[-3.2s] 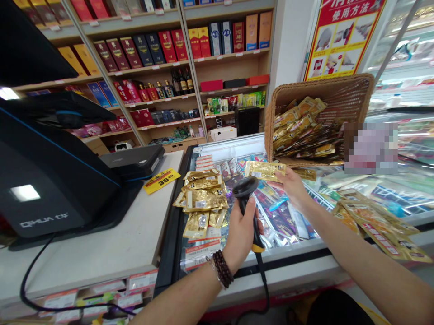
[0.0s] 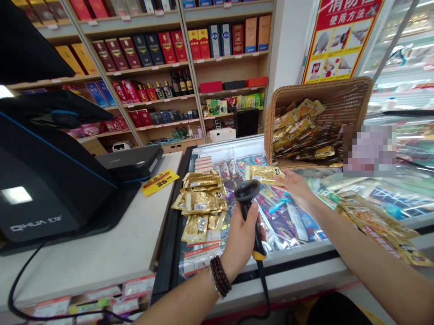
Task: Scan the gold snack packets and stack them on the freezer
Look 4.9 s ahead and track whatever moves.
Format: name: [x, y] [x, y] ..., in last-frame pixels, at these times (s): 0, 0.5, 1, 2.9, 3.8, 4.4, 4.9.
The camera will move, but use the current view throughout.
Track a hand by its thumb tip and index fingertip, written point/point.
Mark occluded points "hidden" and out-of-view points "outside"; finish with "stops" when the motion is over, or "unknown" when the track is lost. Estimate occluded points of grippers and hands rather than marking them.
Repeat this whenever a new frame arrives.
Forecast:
black and yellow barcode scanner: [250, 208] [253, 208] [253, 208] [243, 203] [251, 207] [256, 208] [258, 208]
gold snack packet: [264, 174] [265, 174] [265, 175] [203, 179] stops
left hand: [260, 198]/[254, 210] [263, 199]/[256, 210] [264, 199]/[256, 210] [250, 198]/[250, 208] [259, 197]/[255, 210] [265, 200]/[260, 213] [269, 201]/[262, 213]

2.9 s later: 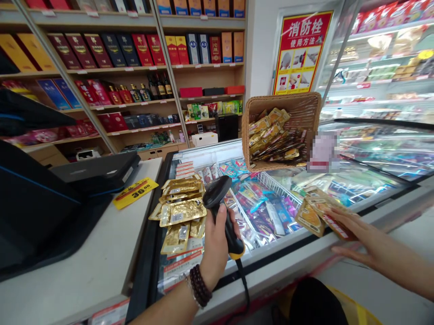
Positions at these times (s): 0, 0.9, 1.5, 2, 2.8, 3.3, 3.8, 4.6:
black and yellow barcode scanner: [221, 207] [229, 210] [233, 211] [235, 210] [229, 211] [223, 209] [227, 207] [229, 209]
gold snack packet: hidden [246, 177] [251, 176] [251, 178] [218, 170] [180, 184] stops
gold snack packet: [310, 218] [310, 218] [310, 218] [310, 218] [310, 218] [310, 218] [312, 214] [245, 176]
left hand: [227, 201]/[228, 211] [235, 200]/[234, 212] [241, 202]/[238, 215] [244, 203]/[240, 215] [237, 211]/[239, 223] [229, 208]/[235, 221] [235, 204]/[236, 215] [234, 202]/[234, 212]

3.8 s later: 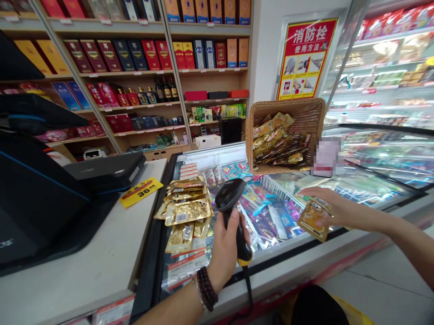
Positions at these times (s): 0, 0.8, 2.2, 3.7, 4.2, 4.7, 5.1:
black and yellow barcode scanner: [232, 208] [233, 210] [239, 214] [232, 208] [234, 209] [237, 211] [242, 214]
gold snack packet: [315, 218] [249, 179] [253, 181] [191, 183] stops
gold snack packet: [338, 212] [338, 212] [338, 212] [336, 206] [278, 194] [269, 191] [262, 178]
left hand: [240, 205]/[240, 217] [239, 203]/[238, 214] [247, 205]/[243, 218] [239, 204]/[238, 214] [242, 203]/[239, 216] [245, 204]/[241, 216] [252, 209]/[247, 221]
right hand: [312, 219]/[297, 197] [251, 182]/[253, 179] [260, 176]/[260, 174] [329, 211]/[334, 204] [278, 203]/[273, 190] [266, 192]/[260, 185] [265, 175]/[266, 171]

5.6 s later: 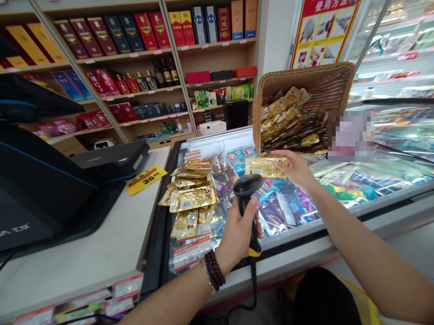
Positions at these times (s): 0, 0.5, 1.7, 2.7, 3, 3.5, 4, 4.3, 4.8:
black and yellow barcode scanner: [249, 202] [248, 202] [224, 196] [226, 195] stops
gold snack packet: [267, 167] [267, 167] [194, 166] stops
bunch of gold snack packets: hidden hidden [292, 126] [293, 134] [291, 135] [294, 134] [296, 138] [291, 170] [305, 172]
left hand: [258, 195]/[253, 208] [255, 193]/[252, 207] [225, 193]/[233, 204] [226, 190]/[232, 190] [226, 190]/[233, 193] [228, 190]/[234, 199] [232, 189]/[237, 203] stops
right hand: [272, 161]/[269, 155] [271, 161]/[269, 154] [225, 153]/[219, 147] [295, 136]/[287, 132] [297, 139]/[288, 138] [298, 132]/[292, 132] [305, 132]/[292, 131] [311, 180]/[288, 175] [253, 175]/[247, 165]

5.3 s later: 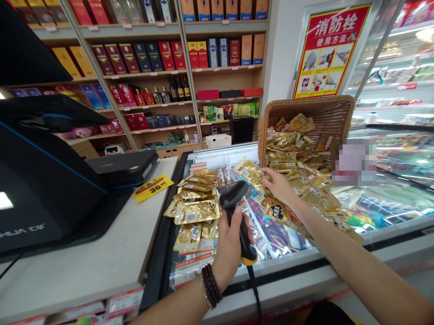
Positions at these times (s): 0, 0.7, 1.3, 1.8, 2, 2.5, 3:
black and yellow barcode scanner: [237, 209] [240, 210] [239, 210] [233, 211] [233, 210] [251, 214] [251, 214]
gold snack packet: [251, 174] [255, 179] [252, 180] [199, 179] stops
gold snack packet: hidden hidden hidden hidden [294, 182] [301, 185] [285, 169]
left hand: [243, 203]/[242, 213] [249, 202]/[244, 212] [248, 203]/[244, 213] [239, 206]/[240, 219] [239, 204]/[240, 218] [261, 209]/[255, 221] [261, 211]/[255, 223]
right hand: [261, 177]/[255, 172] [266, 175]/[262, 173] [262, 175]/[259, 173] [207, 187]/[203, 186] [225, 176]/[218, 173] [301, 192]/[296, 176] [286, 172]/[287, 165]

